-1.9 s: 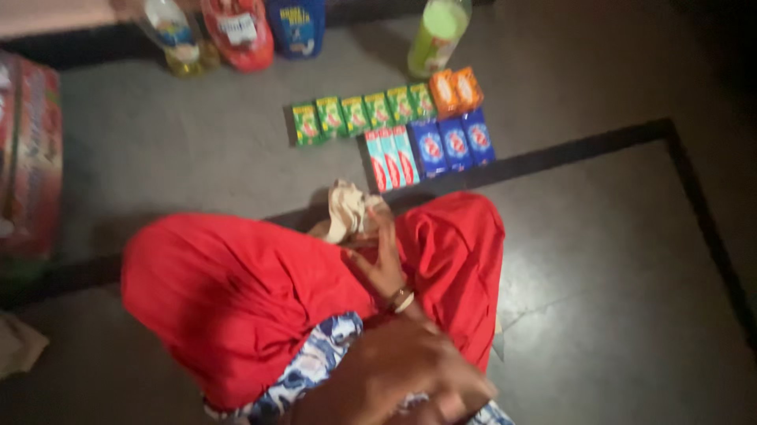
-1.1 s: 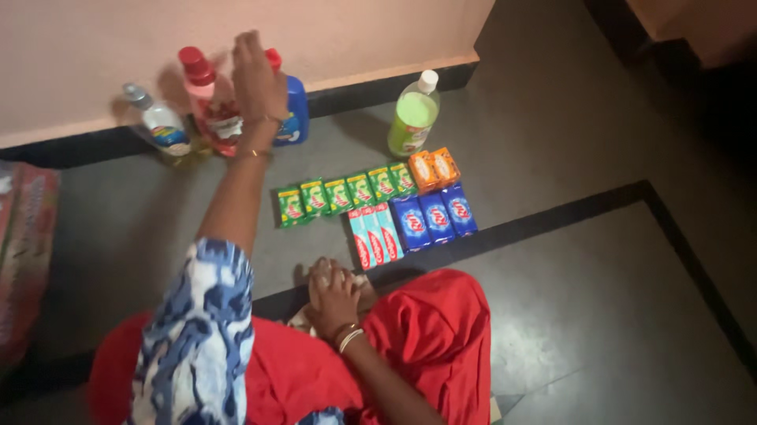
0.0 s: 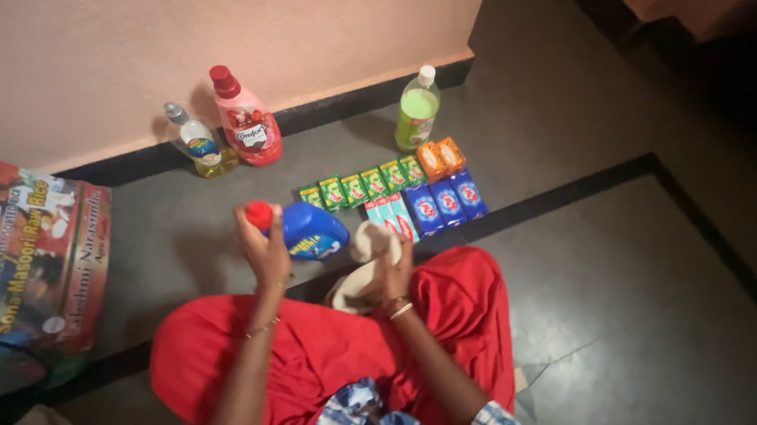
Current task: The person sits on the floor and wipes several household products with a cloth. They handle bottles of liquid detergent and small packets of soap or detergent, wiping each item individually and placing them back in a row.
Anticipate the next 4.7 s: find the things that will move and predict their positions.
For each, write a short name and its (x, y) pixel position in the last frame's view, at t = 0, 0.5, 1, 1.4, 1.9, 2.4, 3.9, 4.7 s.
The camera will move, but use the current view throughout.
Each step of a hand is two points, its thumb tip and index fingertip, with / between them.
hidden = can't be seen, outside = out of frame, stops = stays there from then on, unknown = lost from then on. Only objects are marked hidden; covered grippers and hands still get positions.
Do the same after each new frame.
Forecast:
blue cleaner bottle with red cap: (305, 229) (314, 255) (319, 263) (309, 252) (314, 254) (318, 252) (290, 261) (295, 257)
cream wiping cloth: (367, 266) (365, 259) (373, 267) (359, 262) (366, 263) (373, 264) (364, 275) (353, 275)
left hand: (276, 206)/(259, 203) (304, 247)/(292, 234) (288, 250)/(281, 249) (291, 250)/(286, 239) (289, 247)/(287, 240) (280, 246)/(284, 238) (259, 251)/(260, 246) (279, 250)/(251, 242)
right hand: (385, 251)/(393, 234) (302, 257)/(305, 226) (355, 236)/(355, 234) (303, 258)/(305, 233) (319, 270)/(326, 234) (344, 254)/(351, 229) (308, 285)/(309, 246) (307, 266)/(316, 238)

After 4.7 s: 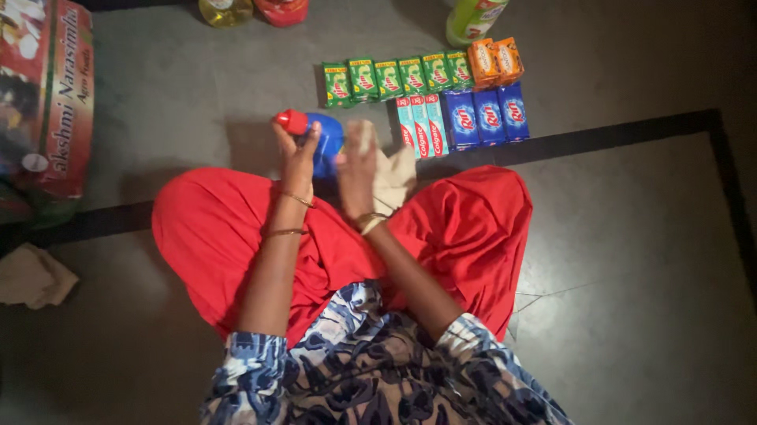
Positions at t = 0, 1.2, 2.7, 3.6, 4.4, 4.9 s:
cream wiping cloth: (388, 175) (392, 159) (367, 158) (367, 157) (379, 159) (372, 161)
left hand: (315, 130)/(284, 115) (275, 114)/(254, 110) (321, 140)/(324, 121) (333, 141)/(316, 120) (310, 122)/(297, 139) (278, 131)/(315, 134)
right hand: (343, 154)/(356, 125) (415, 159)/(416, 148) (328, 182)/(340, 144) (333, 180)/(337, 128) (341, 179)/(356, 135) (305, 141)/(326, 98)

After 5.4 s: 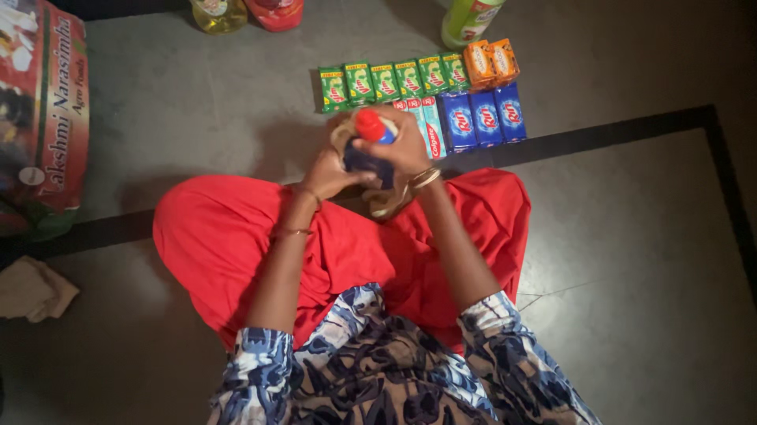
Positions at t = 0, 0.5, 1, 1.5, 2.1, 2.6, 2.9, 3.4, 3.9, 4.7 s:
blue cleaner bottle with red cap: (369, 153) (358, 147) (371, 165) (358, 165) (362, 157) (365, 151) (351, 137) (338, 158) (324, 153) (321, 146)
cream wiping cloth: (381, 183) (380, 170) (399, 168) (371, 158) (375, 159) (388, 164) (398, 144) (374, 158) stops
left hand: (375, 175)/(358, 118) (371, 166)/(352, 113) (369, 179)/(366, 142) (378, 168)/(363, 154) (368, 164)/(365, 144) (375, 163)/(346, 131) (360, 157)/(347, 132) (348, 151)/(322, 123) (304, 128)/(288, 114) (345, 139)/(315, 128)
right hand: (354, 140)/(357, 114) (349, 130)/(376, 118) (454, 133)/(426, 139) (363, 150)/(354, 123) (353, 111)/(369, 119) (395, 148)/(396, 130) (376, 137)/(381, 108) (359, 155)/(359, 135) (366, 160)/(359, 147) (341, 152)/(347, 129)

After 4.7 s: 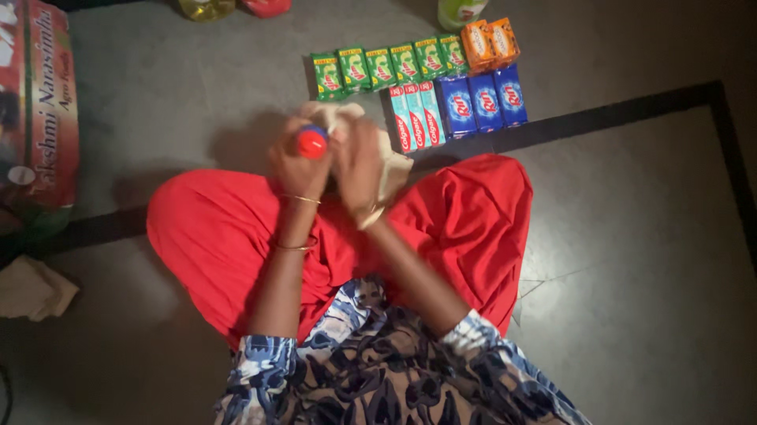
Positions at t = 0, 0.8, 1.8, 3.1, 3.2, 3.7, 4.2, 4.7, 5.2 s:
blue cleaner bottle with red cap: (315, 139) (309, 135) (330, 137) outside outside stops
pink Comfort bottle: (267, 5) (267, 5) (267, 5) (267, 5) (267, 5) outside outside (341, 124) (330, 132)
cream wiping cloth: (373, 151) (380, 141) (398, 147) (402, 138) (401, 142) (402, 146) (396, 151) (392, 134) (392, 139)
left hand: (341, 130)/(309, 119) (288, 120)/(297, 138) (336, 127)/(321, 134) outside outside outside outside (298, 97)/(284, 101) (299, 118)/(285, 117)
right hand: (337, 142)/(343, 118) (357, 121)/(357, 105) (379, 172)/(380, 141) (379, 162)/(385, 140) (380, 163)/(384, 141) (378, 166)/(383, 147) (381, 166)/(387, 148) (407, 129)/(411, 109) (361, 125)/(362, 98)

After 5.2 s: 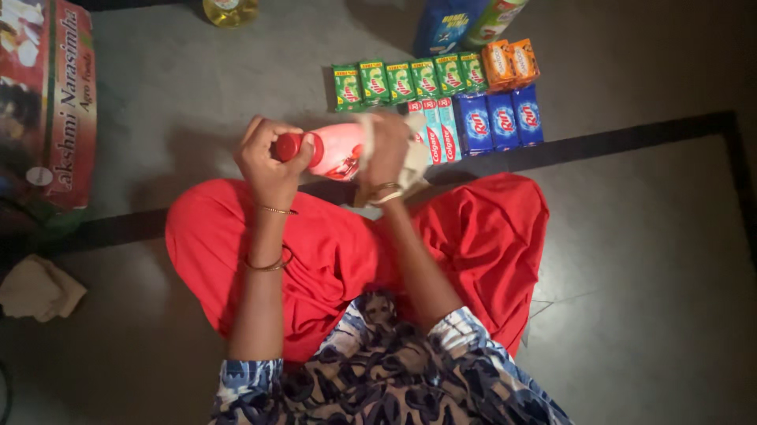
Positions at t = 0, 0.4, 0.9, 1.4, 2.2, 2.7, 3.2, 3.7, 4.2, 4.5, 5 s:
pink Comfort bottle: (338, 151) (306, 151) (332, 154) (332, 155) (340, 149) (304, 149) (318, 155) (337, 153) (321, 143) (338, 152) (323, 145)
cream wiping cloth: (400, 157) (376, 152) (406, 167) (407, 158) (397, 171) (369, 144) (390, 153) (397, 158) (381, 152) (392, 155) (390, 150)
left hand: (308, 135)/(294, 135) (285, 127)/(271, 145) (282, 127)/(265, 150) (276, 127)/(265, 148) (311, 140)/(293, 127) (302, 131)/(272, 148) (286, 131)/(269, 137) (298, 119)/(288, 122) (299, 116)/(289, 108) (320, 128)/(295, 119) (272, 101)/(253, 133)
right hand: (369, 142)/(372, 116) (315, 138)/(308, 128) (387, 137)/(385, 125) (372, 160)/(373, 129) (390, 155)/(389, 137) (320, 157)/(320, 131) (338, 153)/(332, 133) (393, 140)/(391, 130) (348, 150)/(350, 131) (376, 141)/(368, 126) (381, 153)/(383, 135)

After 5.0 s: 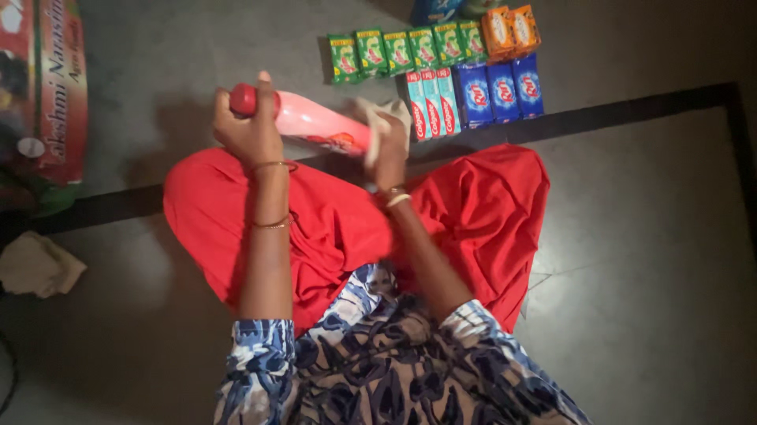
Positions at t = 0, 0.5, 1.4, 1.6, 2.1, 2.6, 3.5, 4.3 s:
pink Comfort bottle: (317, 123) (285, 121) (318, 126) (319, 129) (332, 131) (309, 130) (337, 147) (346, 146)
cream wiping cloth: (386, 128) (360, 122) (385, 128) (389, 127) (391, 127) (358, 140) (351, 109) (362, 124)
left hand: (263, 73)/(245, 107) (267, 77)/(251, 104) (284, 85)/(253, 113) (284, 88)/(264, 102) (302, 103)/(292, 98) (278, 86)/(248, 120) (364, 159)/(351, 122) (372, 168)/(361, 131)
right hand: (376, 131)/(378, 111) (301, 128)/(306, 96) (360, 127)/(361, 105) (364, 128)/(364, 104) (372, 134)/(379, 113) (317, 161)/(349, 114) (333, 128)/(348, 105) (344, 104)/(344, 92)

